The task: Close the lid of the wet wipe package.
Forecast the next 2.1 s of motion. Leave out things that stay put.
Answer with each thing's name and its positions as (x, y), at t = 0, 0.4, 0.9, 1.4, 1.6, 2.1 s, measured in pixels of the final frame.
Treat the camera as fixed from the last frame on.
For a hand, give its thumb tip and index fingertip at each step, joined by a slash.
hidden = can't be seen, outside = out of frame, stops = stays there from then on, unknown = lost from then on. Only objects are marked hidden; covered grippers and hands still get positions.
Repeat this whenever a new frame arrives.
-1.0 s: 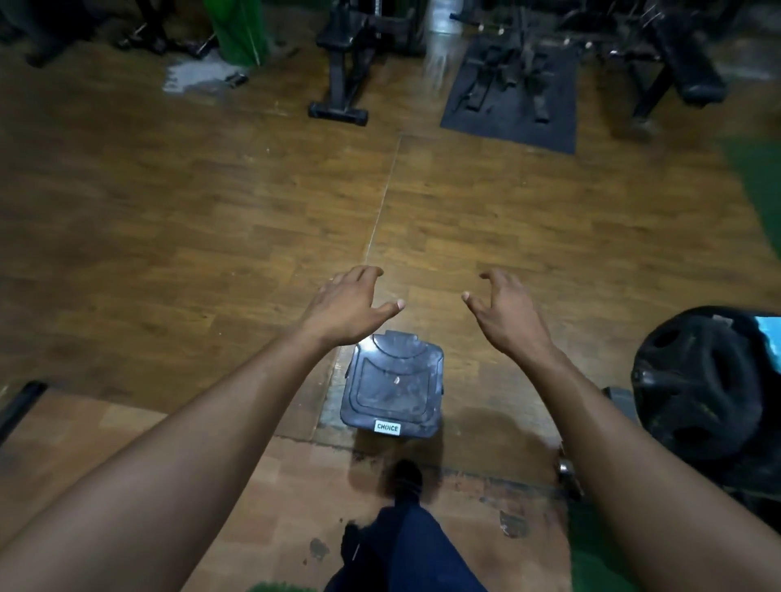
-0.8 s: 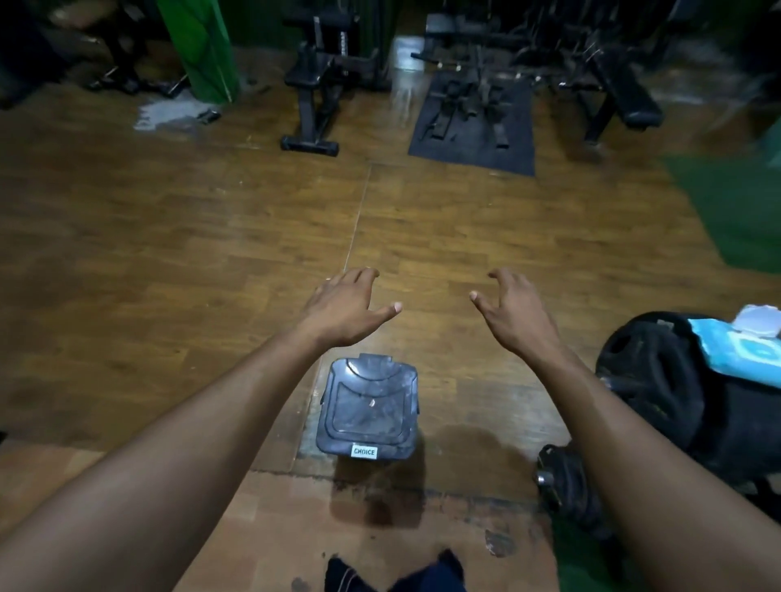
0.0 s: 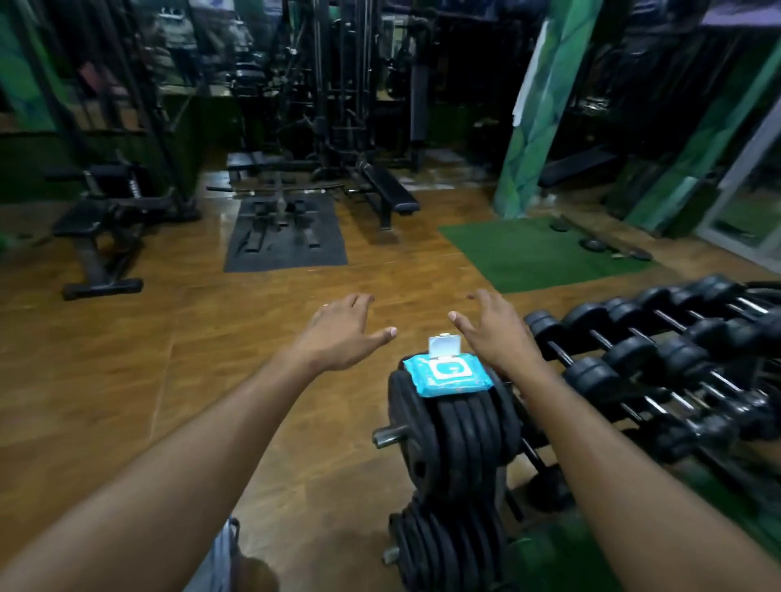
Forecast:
left hand: (397, 327)/(373, 293) (448, 319)/(427, 292) (456, 340)/(439, 319) (459, 356)/(436, 342) (452, 341)/(430, 332) (459, 385)/(453, 372)
right hand: (452, 312)/(469, 299) (488, 302)/(504, 296) (484, 344)/(489, 341) (481, 378)/(475, 366) (478, 382)/(473, 373) (462, 362)/(469, 366)

